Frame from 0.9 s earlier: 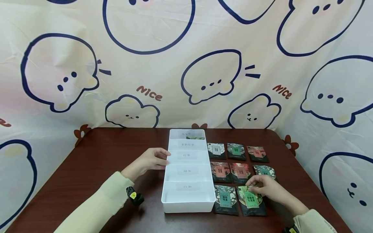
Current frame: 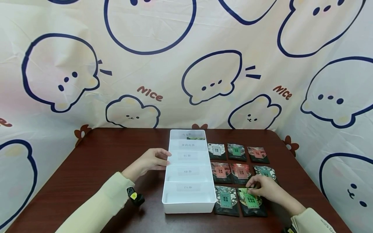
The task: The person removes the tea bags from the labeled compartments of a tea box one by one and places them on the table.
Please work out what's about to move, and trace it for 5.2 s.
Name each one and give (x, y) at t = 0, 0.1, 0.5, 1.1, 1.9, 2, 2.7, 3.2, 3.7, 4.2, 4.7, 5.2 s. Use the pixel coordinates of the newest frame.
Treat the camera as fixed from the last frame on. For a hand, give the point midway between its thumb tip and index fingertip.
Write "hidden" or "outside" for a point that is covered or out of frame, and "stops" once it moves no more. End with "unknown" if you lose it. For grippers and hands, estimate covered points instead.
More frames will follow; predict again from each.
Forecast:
light green tea bag: (196, 138) (196, 138) (196, 138) (196, 138) (196, 138) (196, 138) (196, 138) (194, 138) (195, 137) (201, 128) (215, 131) (235, 159)
right hand: (243, 190) (243, 190) (243, 188) (230, 144) (192, 127) (191, 129) (191, 138) (192, 140) (192, 136) (199, 121) (214, 123) (234, 151)

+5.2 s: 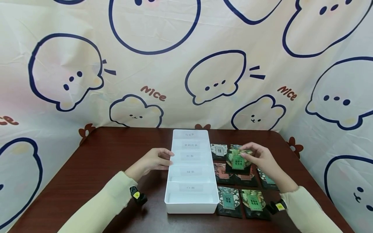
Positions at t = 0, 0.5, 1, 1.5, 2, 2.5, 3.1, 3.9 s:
light green tea bag: (238, 160) (265, 188) (282, 200) (283, 203) (282, 205) stops
right hand: (237, 152) (263, 177) (277, 186) (276, 189) (273, 192) stops

